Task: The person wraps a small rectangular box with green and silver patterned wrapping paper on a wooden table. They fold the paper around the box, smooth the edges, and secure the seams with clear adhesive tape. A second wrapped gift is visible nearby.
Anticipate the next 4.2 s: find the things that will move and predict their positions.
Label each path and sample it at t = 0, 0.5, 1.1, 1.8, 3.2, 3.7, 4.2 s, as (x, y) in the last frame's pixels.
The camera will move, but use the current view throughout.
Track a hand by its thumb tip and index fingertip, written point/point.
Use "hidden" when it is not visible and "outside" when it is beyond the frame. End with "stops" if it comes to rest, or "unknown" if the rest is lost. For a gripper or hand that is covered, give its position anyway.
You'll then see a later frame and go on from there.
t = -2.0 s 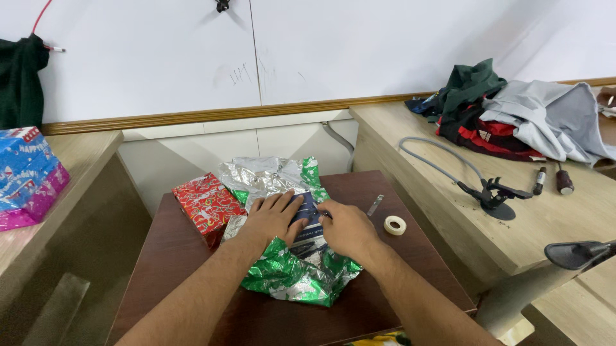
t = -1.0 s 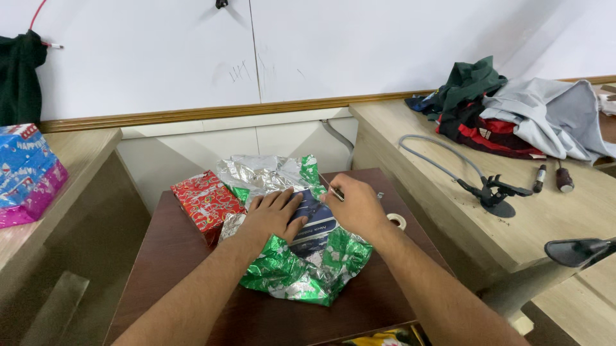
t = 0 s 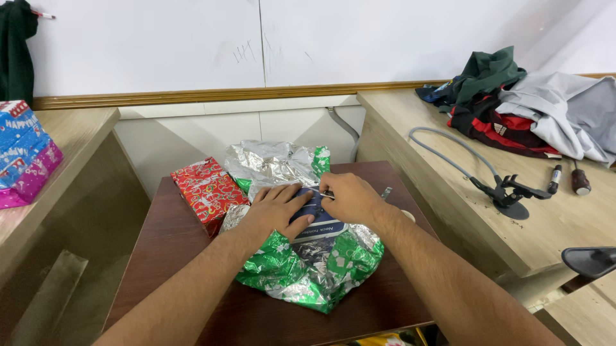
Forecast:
right hand: (326, 199)/(326, 193) (313, 197)/(329, 192) stops

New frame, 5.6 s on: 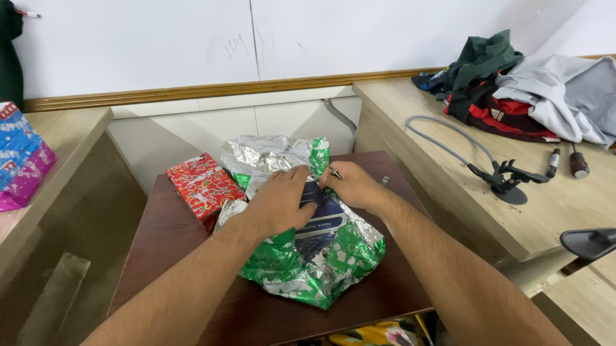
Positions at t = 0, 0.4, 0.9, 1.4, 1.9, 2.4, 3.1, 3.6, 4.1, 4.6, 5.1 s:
dark blue product box: (310, 207) (301, 210) (302, 211) (300, 211) (299, 213) (300, 213) (299, 212) (302, 210) stops
black and silver utility knife: (334, 173) (336, 175) (335, 169) (332, 168) (334, 168) (343, 167) (360, 154) (352, 147) (331, 160) (333, 153) (333, 159)
strip of clear tape with green flecks: hidden hidden hidden hidden hidden hidden (338, 175) (323, 167) (301, 177) stops
left hand: (310, 209)/(304, 176) (329, 201)/(311, 160) (325, 194)/(313, 160) (325, 194)/(305, 157) (322, 194)/(307, 164) (323, 196)/(303, 167) (321, 195)/(307, 178) (325, 195)/(311, 165) (307, 182)/(306, 178) (305, 179)/(309, 186) (304, 185)/(308, 194)
right hand: (322, 179)/(321, 185) (320, 184)/(324, 177) (322, 182)/(324, 175) (318, 184)/(323, 176) (316, 186)/(322, 176) (322, 180)/(327, 171) (343, 164)/(351, 159) (327, 157)/(332, 149) (311, 167)/(312, 159) (319, 167)/(314, 164) (319, 172)/(312, 172)

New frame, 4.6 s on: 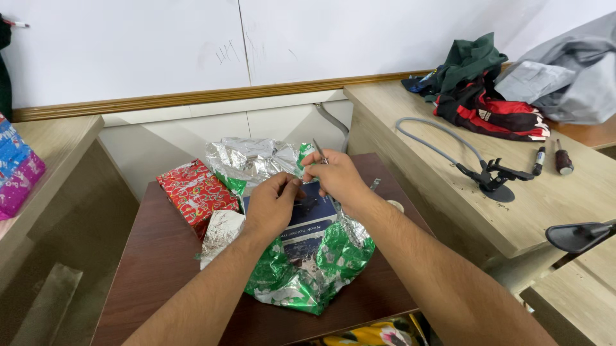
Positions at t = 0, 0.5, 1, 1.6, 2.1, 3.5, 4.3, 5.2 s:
black and silver utility knife: (321, 156) (322, 162) (344, 158) (362, 183) (355, 183) (359, 202) stops
strip of clear tape with green flecks: (301, 180) (297, 178) (319, 166) hidden hidden hidden hidden hidden
left hand: (296, 182)/(300, 188) (296, 187)/(300, 196) (296, 187)/(302, 193) (300, 193)/(303, 192) (300, 193)/(299, 190) (279, 200)/(282, 190) (272, 232)/(274, 199) (269, 230)/(271, 198)
right hand: (310, 169)/(305, 166) (310, 174)/(303, 174) (322, 164)/(323, 161) (350, 194)/(351, 191) (350, 195)/(353, 186) (307, 206)/(303, 191) (291, 206)/(282, 195) (285, 210)/(279, 201)

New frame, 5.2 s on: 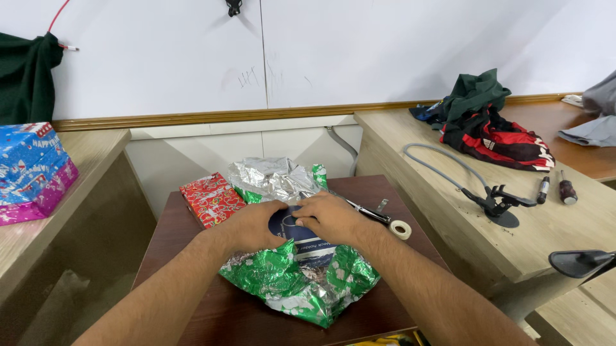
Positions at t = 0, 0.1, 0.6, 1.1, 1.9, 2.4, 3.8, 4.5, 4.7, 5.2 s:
right hand: (299, 224)/(293, 215) (299, 229)/(295, 216) (299, 229)/(299, 224) (300, 221)/(303, 218) (300, 210)/(297, 205) (300, 228)/(303, 224) (300, 208)/(301, 211) (296, 210)/(301, 211) stops

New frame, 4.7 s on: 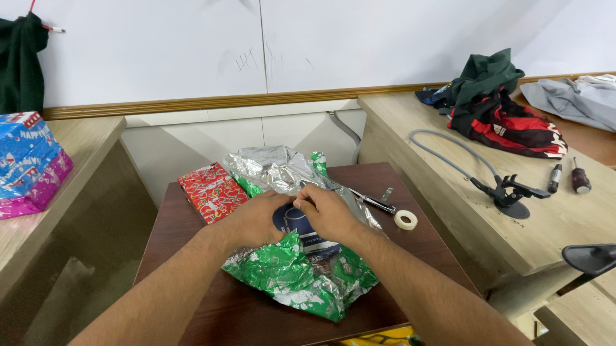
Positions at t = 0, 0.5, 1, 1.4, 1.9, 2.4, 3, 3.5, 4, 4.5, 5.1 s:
strip of clear tape with green flecks: hidden hidden hidden (301, 193) (343, 161) hidden hidden (374, 192) stops
left hand: (284, 230)/(290, 210) (286, 228)/(293, 205) (285, 228)/(291, 207) (281, 224)/(289, 201) (281, 228)/(294, 198) (279, 231)/(291, 204) (255, 237)/(282, 205) (260, 250)/(264, 207) (267, 250)/(276, 213) stops
right hand: (297, 203)/(301, 205) (298, 205)/(302, 205) (299, 203)/(304, 205) (311, 186)/(306, 193) (363, 162)/(358, 163) (373, 194)/(368, 195) (329, 206)/(323, 195) (325, 243)/(313, 208) (325, 242)/(312, 208) (335, 241)/(317, 201) (333, 240)/(329, 202)

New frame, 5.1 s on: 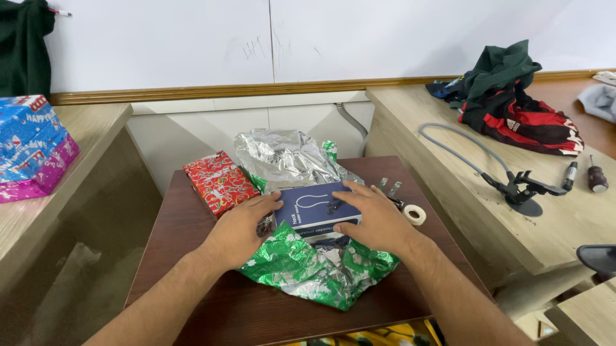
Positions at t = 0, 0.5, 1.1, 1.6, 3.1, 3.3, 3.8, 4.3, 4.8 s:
dark blue product box: (316, 209) (322, 194) stops
green and silver wrapping paper: (315, 229) (320, 215) (320, 214) (318, 216) (320, 215) (319, 215) (317, 215) (318, 214) (321, 212)
left hand: (272, 235)/(280, 204) (291, 227)/(289, 201) (294, 236)/(292, 231) (294, 236)/(286, 224) stops
right hand: (339, 231)/(336, 192) (334, 219)/(339, 190) (314, 223)/(332, 196) (311, 221)/(335, 201) (314, 216)/(336, 199) (315, 217)/(335, 200) (312, 215)/(334, 198) (313, 214)/(334, 198) (302, 229)/(339, 183)

